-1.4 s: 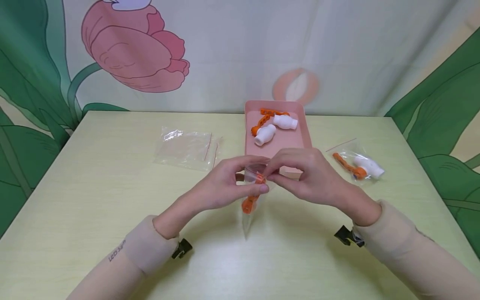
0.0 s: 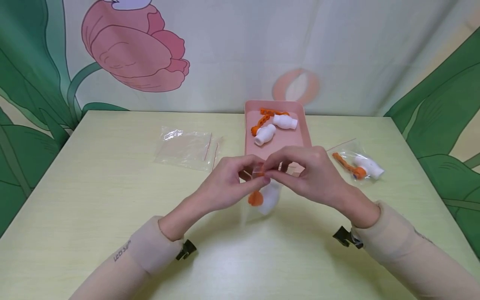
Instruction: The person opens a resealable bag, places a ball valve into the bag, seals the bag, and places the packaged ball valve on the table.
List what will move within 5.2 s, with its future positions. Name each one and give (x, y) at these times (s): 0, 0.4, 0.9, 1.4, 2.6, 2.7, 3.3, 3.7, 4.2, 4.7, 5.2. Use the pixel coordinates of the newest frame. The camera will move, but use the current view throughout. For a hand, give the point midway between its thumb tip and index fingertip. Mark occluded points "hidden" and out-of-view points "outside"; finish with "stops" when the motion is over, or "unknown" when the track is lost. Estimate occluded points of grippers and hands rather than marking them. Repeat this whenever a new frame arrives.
clear resealable bag containing a white and orange ball valve: (263, 194) (264, 189) (262, 186) (265, 179) (270, 175) (270, 176) (267, 174) (263, 174) (265, 176) (270, 178) (267, 180)
left hand: (261, 174) (257, 169) (254, 163) (247, 156) (245, 160) (245, 160) (244, 157) (245, 157) (246, 159) (254, 162) (254, 162)
right hand: (259, 171) (266, 163) (271, 164) (274, 161) (275, 161) (275, 161) (275, 160) (267, 161) stops

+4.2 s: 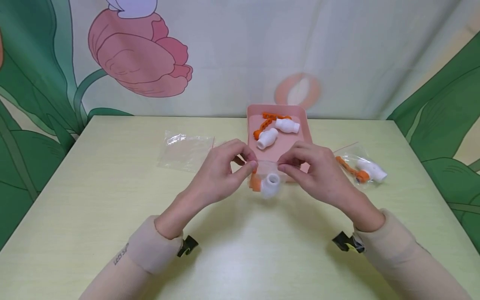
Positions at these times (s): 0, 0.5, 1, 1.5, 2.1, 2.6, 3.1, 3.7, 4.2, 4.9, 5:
left hand: (248, 163) (256, 166) (256, 166) (256, 166) (261, 167) (258, 166) (257, 163) (259, 165) stops

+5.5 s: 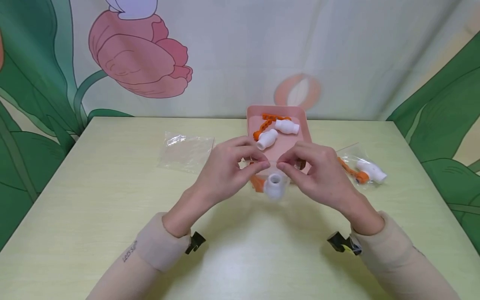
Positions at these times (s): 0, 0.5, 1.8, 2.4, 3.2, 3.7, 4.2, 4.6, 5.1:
clear resealable bag containing a white and orange ball valve: (271, 182) (274, 185) (269, 174) (273, 168) (279, 176) (309, 169) (331, 165) (335, 170) (338, 169)
left hand: (259, 163) (257, 164) (247, 156) (247, 154) (252, 159) (254, 174) (250, 183) (244, 185) (229, 171)
right hand: (270, 166) (274, 165) (269, 172) (263, 172) (269, 179) (295, 169) (314, 166) (317, 170) (321, 168)

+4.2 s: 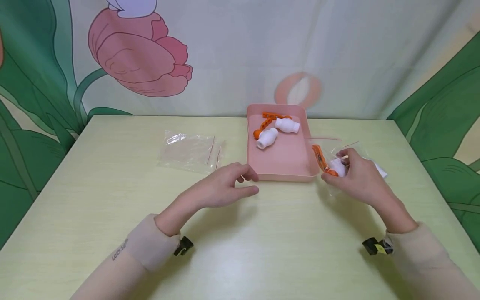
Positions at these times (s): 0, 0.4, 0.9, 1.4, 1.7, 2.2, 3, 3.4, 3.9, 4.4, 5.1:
clear resealable bag containing a white and orange ball valve: (331, 164) (335, 168) (339, 168) (342, 163) (344, 161) (345, 159) (344, 158) (349, 162) stops
empty clear resealable bag with red strip: (187, 152) (187, 152) (187, 152) (187, 152) (188, 152) (188, 152) (188, 149) (191, 149) (205, 149) (219, 149) (235, 156)
clear resealable bag containing a white and orange ball valve: (363, 167) (363, 167) (363, 167) (368, 160) (370, 159) stops
left hand: (250, 182) (244, 184) (229, 170) (207, 154) (204, 154) (205, 157) (202, 155) (201, 151) (203, 148) (211, 145) (222, 151)
right hand: (314, 165) (317, 169) (321, 167) (324, 164) (326, 162) (327, 160) (322, 153) (310, 153) (300, 158) (292, 160) (282, 162)

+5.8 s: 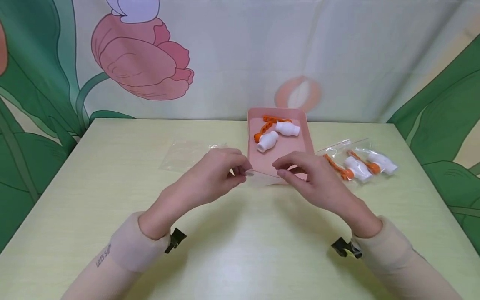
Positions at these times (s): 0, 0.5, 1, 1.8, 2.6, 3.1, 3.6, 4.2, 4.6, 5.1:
empty clear resealable bag with red strip: (259, 178) (262, 183) (262, 176) (257, 170) (257, 169) (256, 168) (254, 168) (255, 167) stops
left hand: (241, 175) (249, 175) (256, 167) (262, 164) (265, 166) (263, 163) (263, 162) (264, 162) (265, 162) (259, 164)
right hand: (268, 170) (262, 182) (265, 172) (268, 167) (267, 166) (268, 165) (272, 165) (267, 164) stops

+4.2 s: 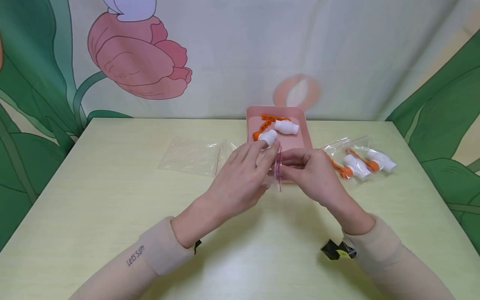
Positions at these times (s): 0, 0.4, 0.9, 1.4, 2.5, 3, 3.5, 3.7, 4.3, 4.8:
empty clear resealable bag with red strip: (254, 166) (255, 165) (256, 164) (256, 164) (250, 171) (249, 174) (249, 179) (250, 181) stops
white ball valve with orange handle: (266, 137) (266, 137) (266, 137) (266, 137) (266, 137) (266, 137) (266, 137) (266, 137) (265, 140) (264, 149)
left hand: (262, 160) (264, 161) (258, 162) (256, 163) (252, 168) (247, 172) (247, 176) (248, 178) stops
right hand: (266, 163) (265, 162) (264, 160) (267, 161) (272, 157) (268, 147) (265, 142) (265, 141) (259, 144) (260, 149)

